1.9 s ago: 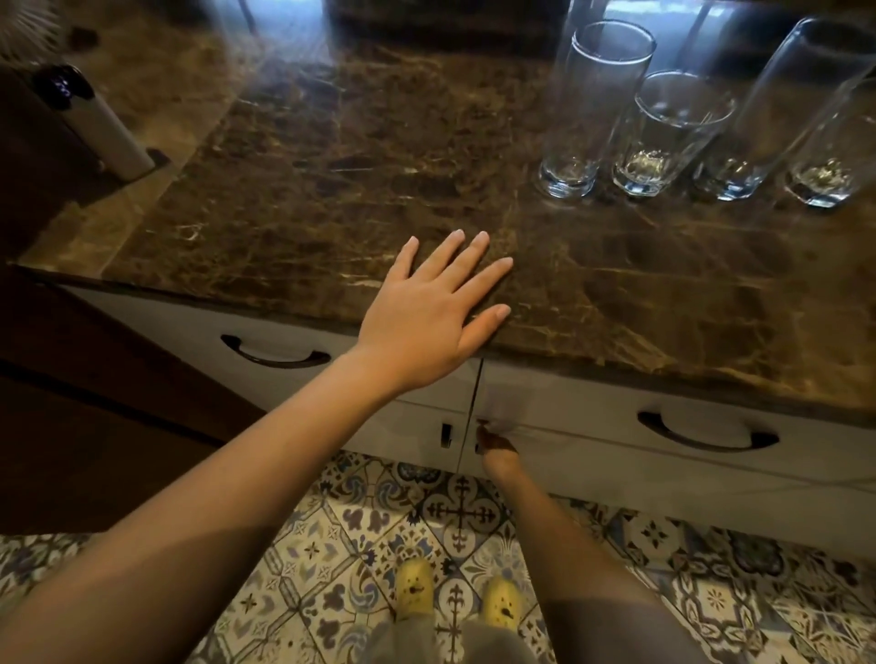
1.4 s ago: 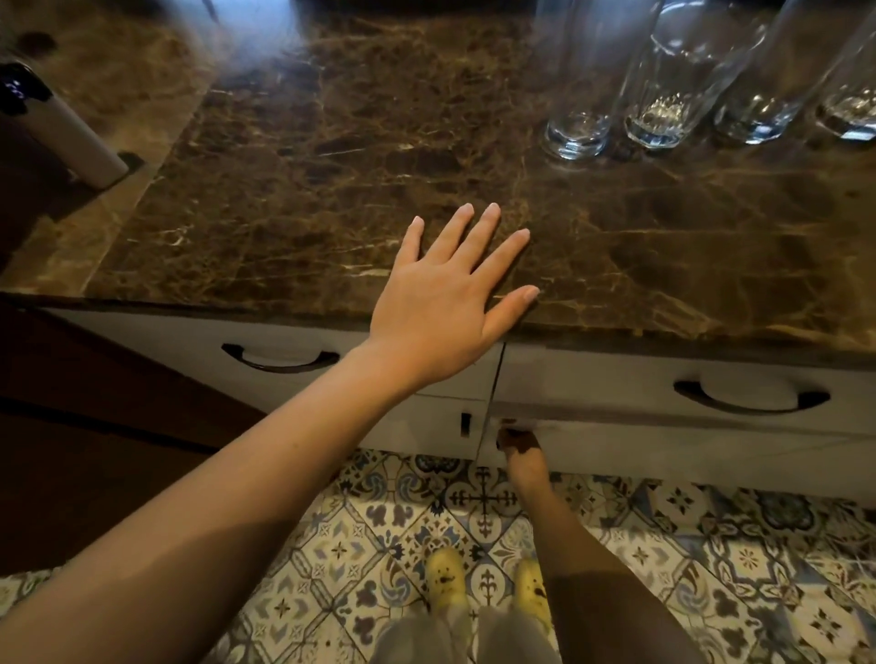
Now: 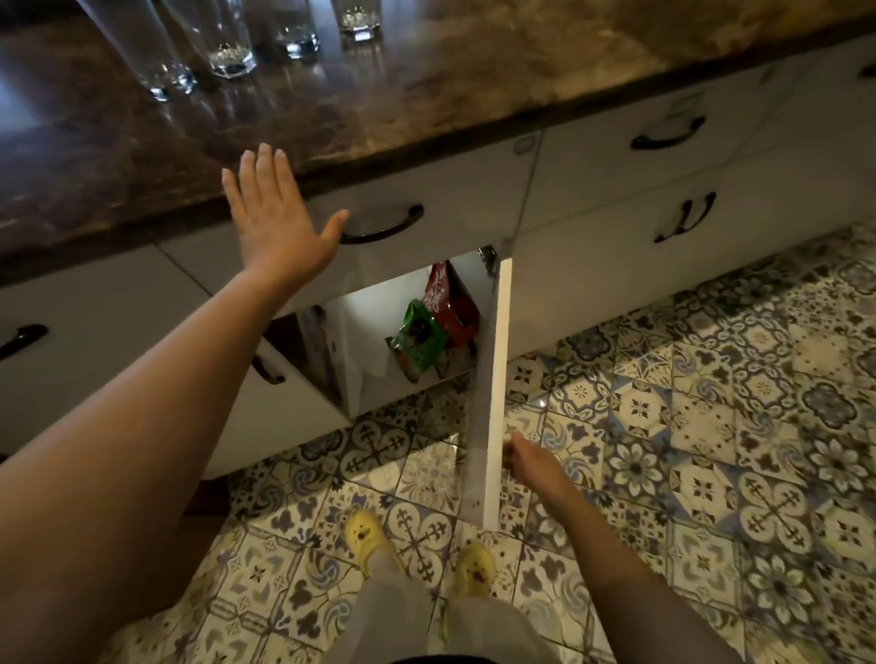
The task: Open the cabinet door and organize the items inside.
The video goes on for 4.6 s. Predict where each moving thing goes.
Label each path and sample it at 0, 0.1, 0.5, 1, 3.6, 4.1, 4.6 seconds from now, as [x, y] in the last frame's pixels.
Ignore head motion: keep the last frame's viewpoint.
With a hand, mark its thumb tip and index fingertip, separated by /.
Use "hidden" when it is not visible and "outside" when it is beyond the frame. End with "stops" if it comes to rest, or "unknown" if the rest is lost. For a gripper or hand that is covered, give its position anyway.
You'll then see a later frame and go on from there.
white cabinet door: [489, 397] [493, 396] [491, 387] [567, 392] [553, 378] stops
green snack bag: [418, 338] [418, 338] [418, 338] [418, 338] [418, 338] [420, 335] [403, 298]
red snack bag: [452, 307] [452, 307] [452, 307] [452, 307] [452, 307] [463, 305] [447, 262]
left hand: [343, 211]/[274, 148] [345, 213]/[275, 150] [341, 219]/[277, 149] [341, 220]/[278, 151] [427, 378]/[417, 362] [422, 364]/[408, 350] [404, 321]/[393, 306]
right hand: [506, 434]/[491, 459] [514, 387]/[492, 392] [491, 399]/[504, 355] [610, 381]/[603, 335] [444, 365]/[449, 355] [441, 358]/[448, 348] [428, 318]/[428, 313]

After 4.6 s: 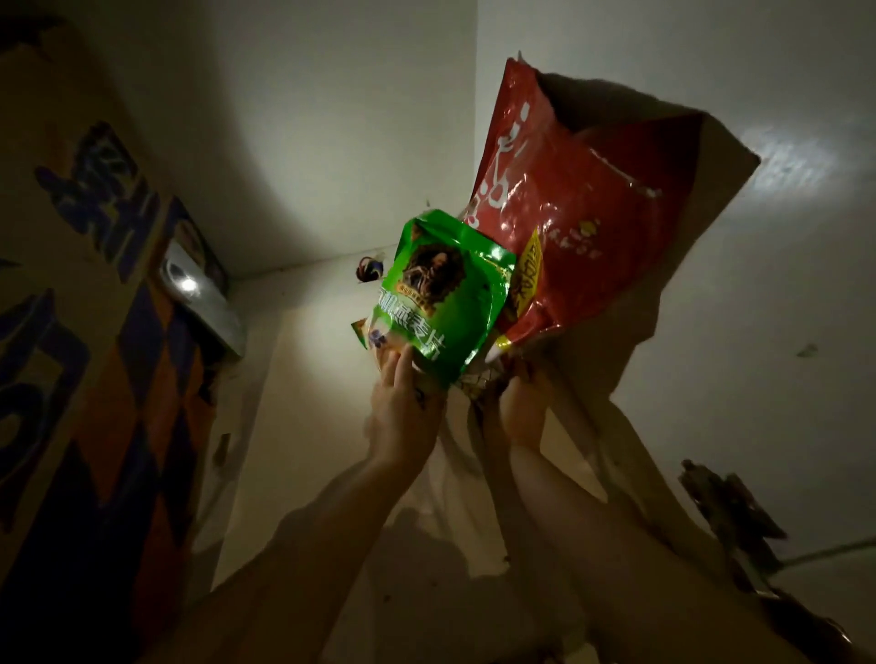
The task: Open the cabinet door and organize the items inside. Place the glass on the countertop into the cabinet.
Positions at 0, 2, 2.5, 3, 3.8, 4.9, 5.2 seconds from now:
green snack bag: [438, 294] [389, 294] [389, 294] hidden hidden hidden hidden
red snack bag: [575, 219] [464, 301] [464, 301] hidden hidden hidden hidden
right hand: [503, 386]/[501, 372] outside unknown

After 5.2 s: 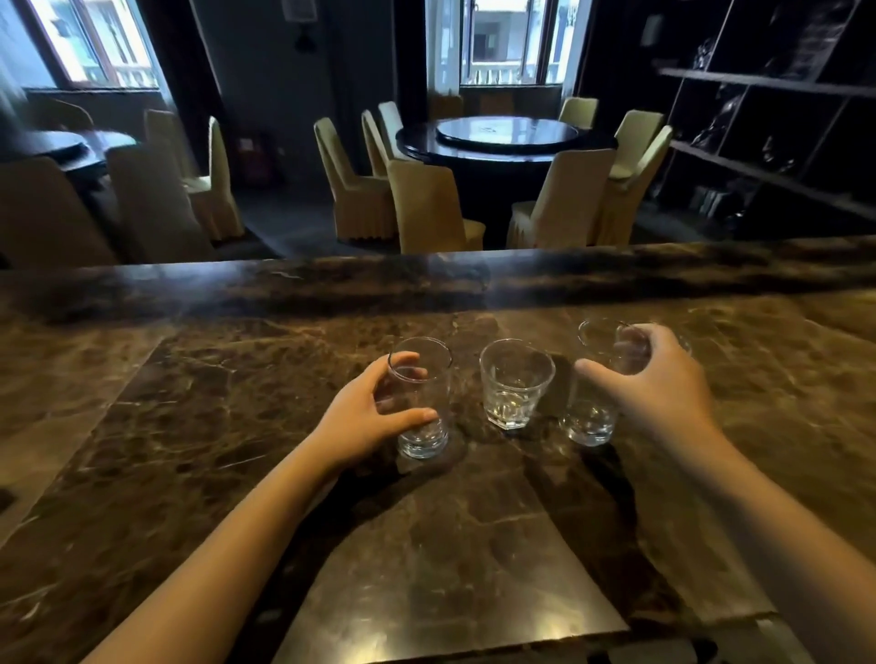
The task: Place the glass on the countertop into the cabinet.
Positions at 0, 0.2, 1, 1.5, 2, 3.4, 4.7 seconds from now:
tall clear glass: [422, 398] [379, 400] [367, 379] [356, 376] stops
short clear tumbler: [513, 386] [513, 386] [513, 386] [513, 386] [512, 383] [548, 400] outside
tall clear glass: [600, 385] [561, 421] [428, 375] [409, 373] stops
short clear tumbler: [671, 353] [671, 353] [671, 353] [671, 353] [642, 362] [631, 394] outside
left hand: [434, 412]/[423, 353] [390, 415]/[381, 357] [372, 389]/[357, 339] [372, 388]/[320, 336] [549, 410]/[486, 351] [590, 432]/[548, 372] outside
right hand: [574, 361]/[625, 320] [529, 409]/[569, 348] [393, 360]/[438, 318] [433, 342]/[477, 278] [624, 365]/[675, 320] [609, 409]/[631, 338] outside

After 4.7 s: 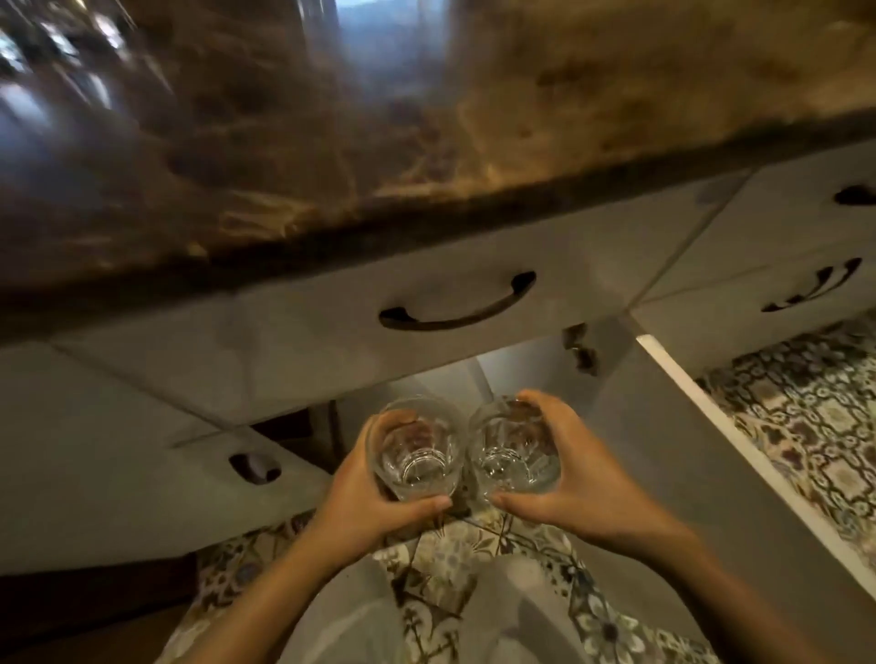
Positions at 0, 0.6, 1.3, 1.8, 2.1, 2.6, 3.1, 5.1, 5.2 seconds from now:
short clear tumbler: [416, 452] [437, 442] [424, 430] [428, 418] [430, 409] [455, 388] [471, 383] [480, 374] [480, 374]
short clear tumbler: [513, 448] [471, 433] [470, 406] [473, 400] [477, 400] [482, 400] stops
left hand: [463, 505]/[431, 417] [454, 455]/[433, 417] [437, 427]/[417, 404] [438, 425]/[420, 396] [437, 415]/[422, 389] [458, 396]/[445, 368] [473, 389]/[463, 362] unknown
right hand: [483, 498]/[505, 391] [455, 448]/[470, 405] [457, 408]/[483, 388] [459, 404]/[490, 389] [471, 412]/[492, 407] [471, 403]/[489, 403] [476, 407]/[491, 404] [476, 542]/[487, 538] [484, 553]/[495, 553]

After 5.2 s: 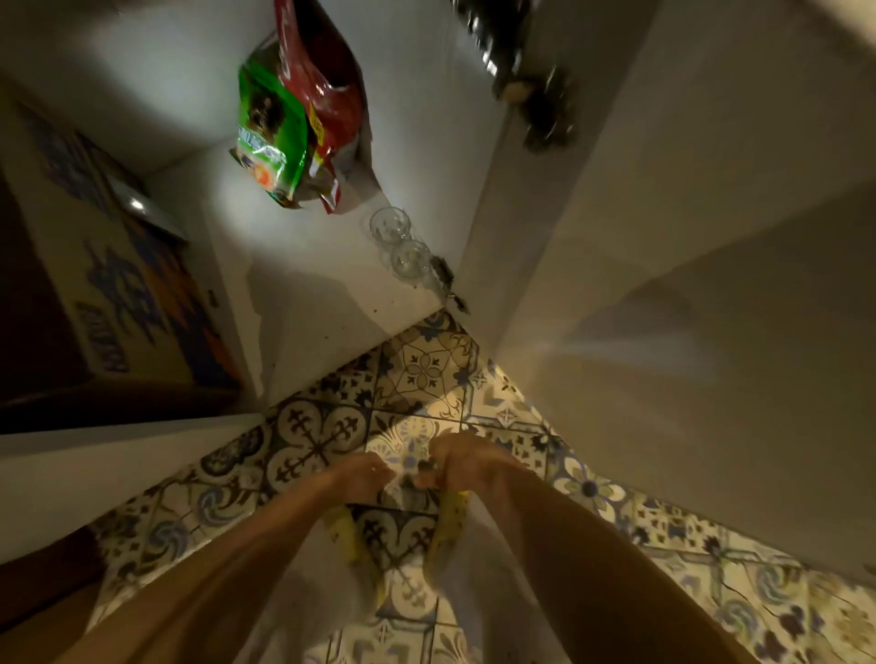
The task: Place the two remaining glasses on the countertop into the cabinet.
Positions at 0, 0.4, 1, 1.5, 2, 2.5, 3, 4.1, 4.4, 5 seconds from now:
left hand: [392, 472]/[387, 476] [367, 557]/[340, 591] unknown
right hand: [422, 477]/[440, 467] [412, 578]/[455, 505] unknown

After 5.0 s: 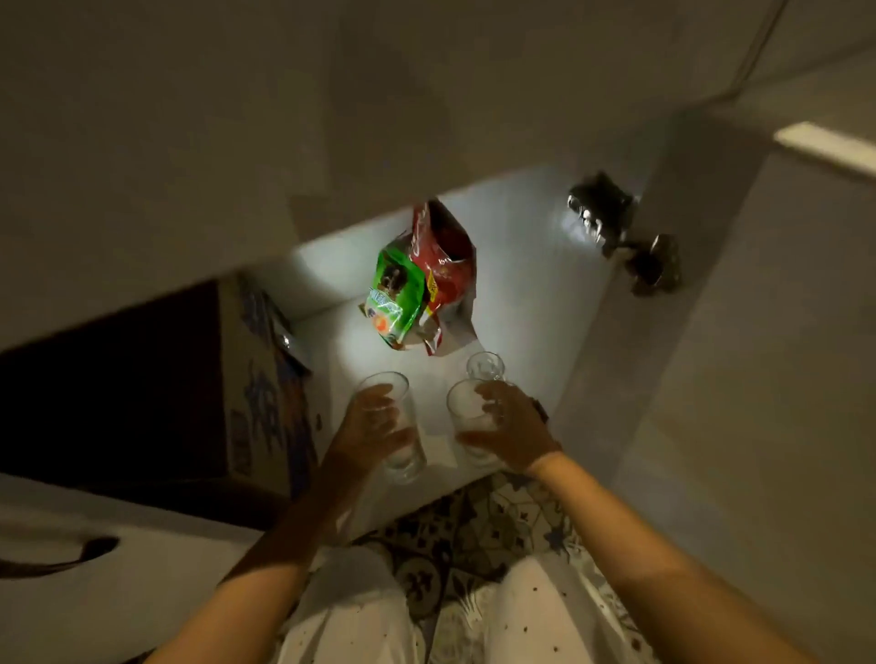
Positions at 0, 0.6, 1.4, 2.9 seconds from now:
tall clear glass: [391, 424] [420, 430] [439, 407] [455, 384]
left hand: [424, 446]/[407, 400] [436, 435]/[413, 405] [453, 416]/[429, 386] [435, 410]/[440, 400]

